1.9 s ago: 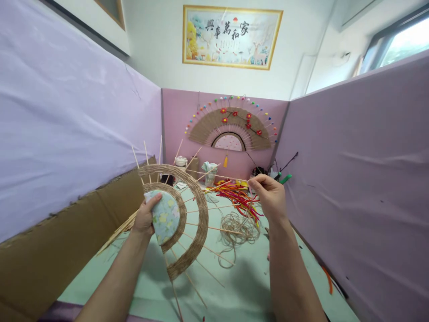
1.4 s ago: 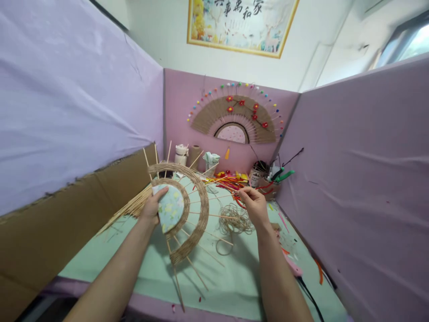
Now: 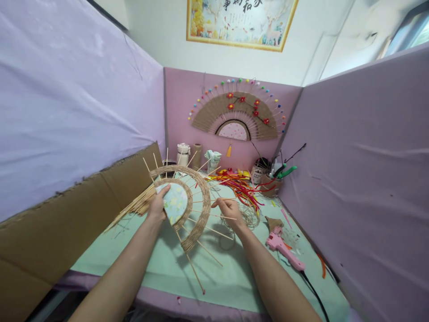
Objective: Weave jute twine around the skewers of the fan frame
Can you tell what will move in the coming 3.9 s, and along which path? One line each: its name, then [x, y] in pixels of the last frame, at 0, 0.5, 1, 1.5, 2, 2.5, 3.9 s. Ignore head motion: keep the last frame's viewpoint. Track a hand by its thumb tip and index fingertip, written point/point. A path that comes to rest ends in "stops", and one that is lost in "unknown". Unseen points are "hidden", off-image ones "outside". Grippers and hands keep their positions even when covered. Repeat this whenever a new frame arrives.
woven semicircular fan frame with skewers: [183, 202] [199, 187] [188, 189] [184, 184] [182, 183] [183, 183] [191, 176]
loose tangle of jute twine: [241, 218] [236, 214] [233, 216] [235, 215] [232, 215] stops
left hand: [172, 187]/[175, 185] [196, 192]/[201, 180] [184, 192]/[188, 179] [182, 190]/[184, 178] [182, 188]/[183, 177] [181, 188]/[183, 179] [196, 181]/[195, 173]
right hand: [217, 198]/[212, 208] [235, 187]/[229, 195] [227, 194]/[222, 192] [239, 190]/[238, 194] [239, 197]/[233, 201] [225, 206]/[220, 205] [247, 208]/[245, 207]

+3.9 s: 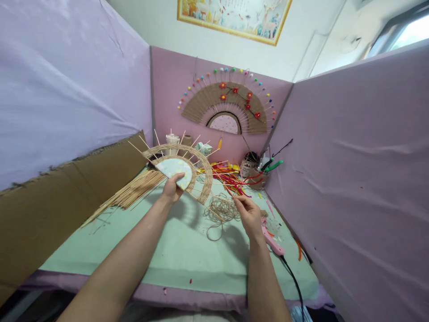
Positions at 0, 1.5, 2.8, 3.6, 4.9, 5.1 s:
woven semicircular fan frame with skewers: [180, 168] [175, 168] [180, 176] [186, 184] [176, 182] [177, 184]
left hand: [185, 174]/[184, 166] [179, 172]/[178, 163] [182, 181]/[183, 173] [179, 184]/[186, 174] [169, 185]/[174, 174] [168, 186]/[174, 174]
right hand: [236, 200]/[233, 200] [224, 206]/[223, 210] [227, 209]/[228, 212] [223, 216]/[221, 216] [215, 193]/[219, 196] [219, 191]/[221, 195]

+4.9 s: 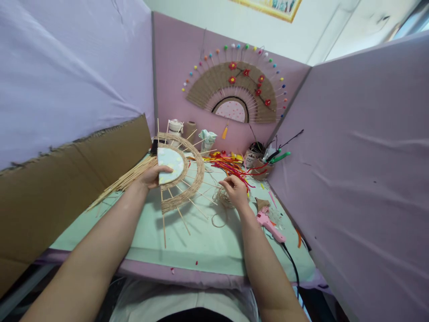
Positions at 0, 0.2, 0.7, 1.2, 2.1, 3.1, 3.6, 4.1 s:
woven semicircular fan frame with skewers: [180, 169] [181, 171] [183, 175] [183, 176] [182, 177] [188, 191] [184, 195] [181, 199]
loose tangle of jute twine: [222, 197] [223, 196] [223, 197] [223, 197] [231, 193] [230, 196] [233, 192] [234, 193]
left hand: [173, 171]/[178, 161] [172, 173]/[178, 161] [174, 176]/[184, 167] [173, 177]/[183, 170] [173, 179]/[182, 172] [179, 176]/[189, 178] [181, 183]/[190, 180] [178, 186]/[186, 184]
right hand: [220, 181]/[224, 185] [224, 180]/[226, 184] [224, 179]/[225, 183] [225, 179]/[225, 182] [240, 174]/[237, 174] [226, 179]/[225, 183] [236, 174]/[237, 180] [246, 172]/[244, 172]

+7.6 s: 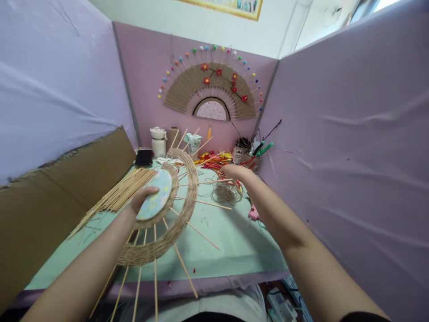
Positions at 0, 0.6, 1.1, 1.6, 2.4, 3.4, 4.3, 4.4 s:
woven semicircular fan frame with skewers: [164, 206] [171, 208] [171, 211] [176, 217] [177, 219] [177, 225] stops
left hand: [156, 191]/[166, 188] [167, 194]/[178, 192] [168, 198]/[173, 199] [175, 203]/[185, 201] [177, 206]/[187, 203] [179, 209]/[188, 206] stops
right hand: [218, 175]/[216, 170] [200, 192]/[196, 186] [206, 184]/[207, 185] [220, 173]/[220, 177] [227, 169]/[228, 173] [237, 167]/[235, 167] [212, 178]/[213, 181] [211, 176]/[211, 180]

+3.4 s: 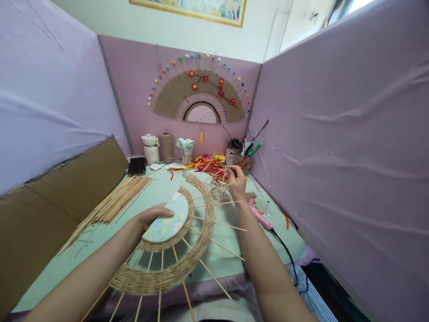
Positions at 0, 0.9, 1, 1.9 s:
woven semicircular fan frame with skewers: [172, 231] [174, 235] [173, 233] [165, 239]
loose tangle of jute twine: [221, 191] [221, 196] [221, 195] [210, 193]
left hand: [173, 215]/[183, 211] [173, 219]/[181, 215] [171, 218]/[181, 213] [170, 195]/[179, 188]
right hand: [228, 169]/[227, 169] [205, 181]/[206, 185] [204, 180]/[205, 183] [185, 163]/[186, 166]

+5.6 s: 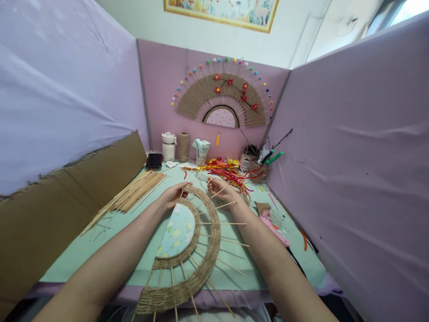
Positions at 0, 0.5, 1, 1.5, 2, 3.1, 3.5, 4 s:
woven semicircular fan frame with skewers: [186, 243] [188, 246] [187, 245] [183, 245] [182, 247] [178, 245] [177, 245] [177, 235]
loose tangle of jute twine: [237, 199] [231, 200] [229, 203] [226, 206] [225, 205] [228, 202] [225, 203] [225, 204]
left hand: [188, 183]/[190, 184] [189, 182]/[191, 182] [187, 180]/[192, 179] [184, 176]/[191, 177] [187, 182]/[195, 180] [185, 183]/[191, 178] [182, 180]/[189, 176] [176, 175]/[179, 172]
right hand: [208, 179]/[209, 179] [207, 167]/[209, 168] [213, 180]/[213, 181] [211, 193]/[208, 192] [209, 193]/[205, 191] [226, 181]/[224, 179] [217, 198]/[214, 196] [214, 198]/[210, 197]

